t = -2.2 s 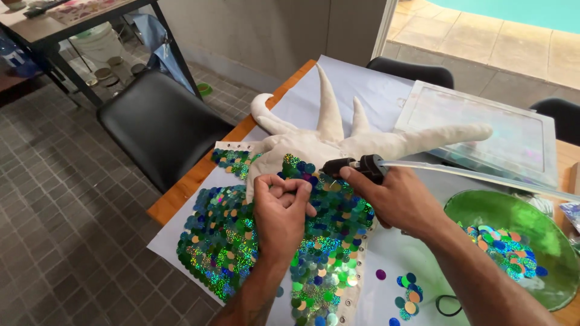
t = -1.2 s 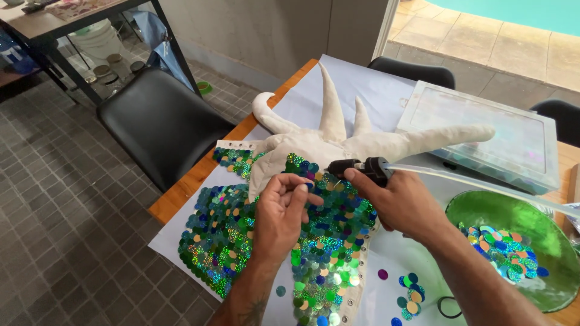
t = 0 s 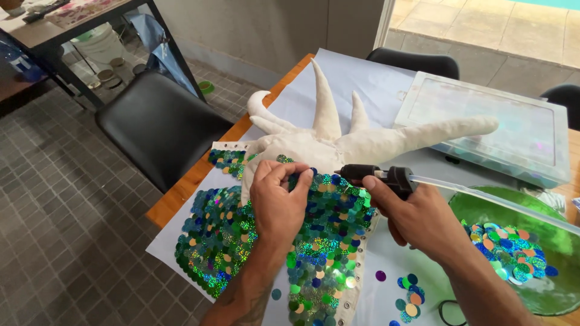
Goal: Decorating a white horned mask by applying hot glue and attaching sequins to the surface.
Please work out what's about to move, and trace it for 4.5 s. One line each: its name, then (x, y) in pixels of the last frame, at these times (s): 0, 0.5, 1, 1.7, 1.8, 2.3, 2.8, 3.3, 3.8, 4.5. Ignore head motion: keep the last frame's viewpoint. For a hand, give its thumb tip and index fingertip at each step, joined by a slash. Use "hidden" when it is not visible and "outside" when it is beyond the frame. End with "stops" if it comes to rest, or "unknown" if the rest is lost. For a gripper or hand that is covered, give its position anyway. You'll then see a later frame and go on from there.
black hot glue gun: (377, 177) (413, 191) (460, 204) (498, 200) (507, 203) (512, 212) (455, 202) (359, 170) (355, 170) (363, 170)
blue sequin: hidden hidden hidden hidden hidden hidden (387, 252) (316, 189) (313, 185) (317, 180)
left hand: (308, 174)/(304, 168) (310, 171)/(297, 162) (291, 187)/(314, 171) (374, 252)/(361, 264) (389, 284)/(387, 281) (413, 290)/(415, 288) (386, 259)/(387, 253) (313, 196)/(310, 190) (308, 192)/(306, 185) (315, 181)/(298, 176)
right hand: (366, 179)/(383, 221) (407, 188)/(397, 224) (465, 208)/(423, 199) (509, 210)/(463, 198) (518, 213)/(470, 200) (522, 225)/(470, 210) (448, 206)/(435, 232) (345, 173)/(361, 205) (343, 174)/(361, 207) (352, 175)/(368, 209)

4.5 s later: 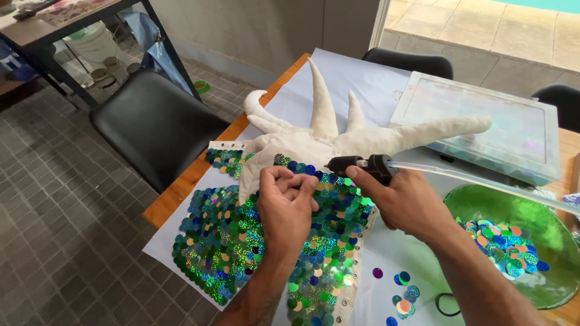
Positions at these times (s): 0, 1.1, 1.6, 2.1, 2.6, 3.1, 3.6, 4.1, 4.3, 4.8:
black hot glue gun: (362, 168) (421, 196) (424, 195) (458, 194) (459, 196) (481, 192) (480, 190) (420, 192) (388, 183) (367, 170)
bright blue sequin: (391, 321) (391, 321) (391, 321) (391, 321) (391, 321) (391, 321) (394, 319) (348, 278) (326, 259) (319, 206)
left hand: (314, 178)/(298, 174) (301, 203)/(307, 207) (304, 192)/(309, 197) (300, 197)/(309, 206) (306, 190)/(313, 200) (338, 218)/(355, 214) (393, 325)/(396, 315) (390, 301)/(394, 301) (348, 249)/(350, 248) (330, 215)/(324, 198)
right hand: (352, 172)/(367, 206) (416, 197)/(416, 239) (416, 196)/(416, 241) (455, 193)/(427, 200) (459, 198)/(426, 198) (485, 198)/(444, 191) (485, 194)/(443, 190) (412, 196)/(410, 234) (376, 184)/(419, 240) (357, 174)/(396, 205)

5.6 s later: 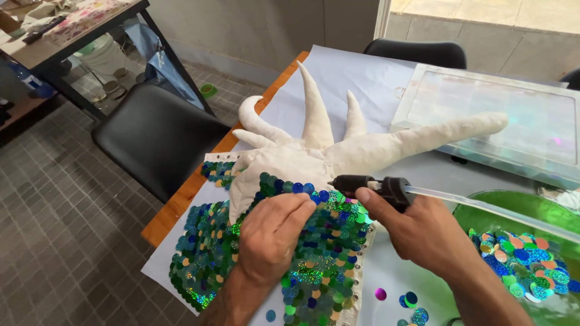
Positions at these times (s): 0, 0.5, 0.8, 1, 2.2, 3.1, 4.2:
black hot glue gun: (371, 188) (390, 189) (390, 190) (389, 191) (418, 188) (461, 195) (368, 192)
bright blue sequin: (314, 198) (325, 187) (320, 188) stops
left hand: (312, 205)/(313, 202) (318, 195)/(322, 189) (312, 192)/(319, 189) (307, 200)/(315, 188) (293, 208)/(317, 187) (415, 314)/(412, 317) (337, 247)/(337, 230)
right hand: (360, 194)/(400, 237) (379, 192)/(409, 239) (378, 194)/(410, 239) (378, 194)/(402, 234) (408, 191)/(413, 240) (451, 200)/(444, 237) (355, 196)/(400, 225)

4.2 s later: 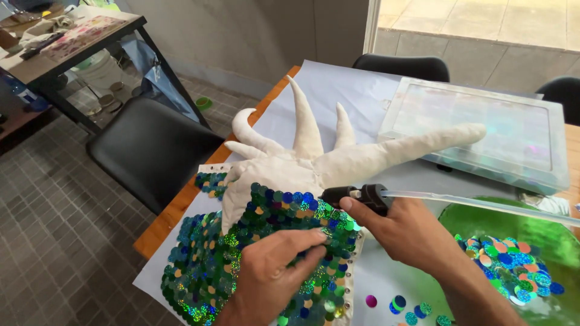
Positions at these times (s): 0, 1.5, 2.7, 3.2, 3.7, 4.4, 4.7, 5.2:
black hot glue gun: (355, 197) (381, 184) (389, 179) (389, 180) (451, 167) (479, 166) (490, 164) (498, 173)
glittery teal sequin: (325, 233) (329, 223) (324, 204) (318, 195) stops
left hand: (326, 251)/(325, 234) (329, 223)/(328, 228) (323, 210)/(325, 207) (311, 191)/(313, 198) (325, 221)/(323, 200) (331, 223)/(319, 197) (334, 225)/(335, 198) (423, 308)/(425, 303)
right hand: (343, 202)/(387, 229) (349, 217)/(355, 213) (360, 193)/(366, 208) (364, 188)/(354, 175) (417, 173)/(409, 202) (442, 164)/(428, 194) (453, 166)/(442, 188) (464, 176)/(453, 204)

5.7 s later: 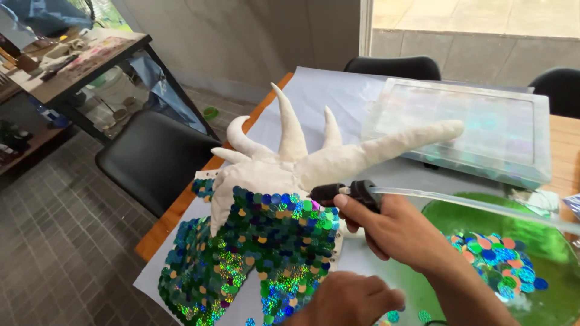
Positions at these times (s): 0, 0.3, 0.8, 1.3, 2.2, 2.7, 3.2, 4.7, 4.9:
black hot glue gun: (344, 195) (336, 192) (334, 190) (346, 183) (346, 173) (319, 172) (313, 172) (463, 153) (467, 153)
green sequin: hidden hidden (298, 194) (316, 186) (304, 197) (288, 196) (293, 189) hidden hidden
left hand: (393, 321)/(399, 304) (310, 246)/(321, 238) (292, 210)/(292, 204) (305, 196)/(302, 197) (305, 207)/(289, 209) (276, 213)/(289, 206) (289, 220)/(299, 200) (290, 217)/(298, 203) (319, 225)/(317, 201)
right hand: (339, 197)/(359, 234) (328, 191)/(358, 224) (322, 190)/(360, 218) (335, 185)/(370, 215) (318, 197)/(318, 176) (312, 188)/(319, 189) (304, 186)/(312, 187) (408, 166)/(413, 153) (410, 169)/(417, 151)

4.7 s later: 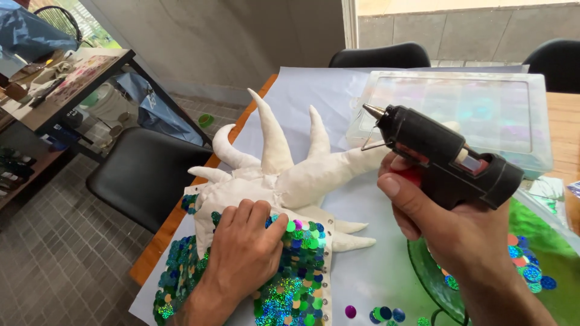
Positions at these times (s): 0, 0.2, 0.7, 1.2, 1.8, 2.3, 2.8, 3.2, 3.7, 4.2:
black hot glue gun: (444, 158) (448, 159) (440, 167) (386, 185) (382, 221) (389, 212) (382, 223) (385, 228) (325, 240) (316, 228)
white horned mask with sequins: (241, 228) (241, 228) (242, 228) (233, 244) stops
green sequin: hidden hidden hidden hidden hidden outside outside (358, 324) (315, 303) (275, 283)
left hand: (274, 233)/(281, 218) (306, 240)/(302, 214) (309, 257)/(311, 253) (285, 294)/(295, 279) (326, 299)/(316, 286) unknown
right hand: (386, 177)/(392, 161) (388, 180)/(394, 160) (385, 191)/(388, 158) (354, 207)/(366, 214) (370, 238)/(361, 245) (374, 229)/(384, 260) (368, 241)/(348, 226) (372, 249)/(350, 232) (318, 245)/(347, 279) (305, 231)/(339, 257)

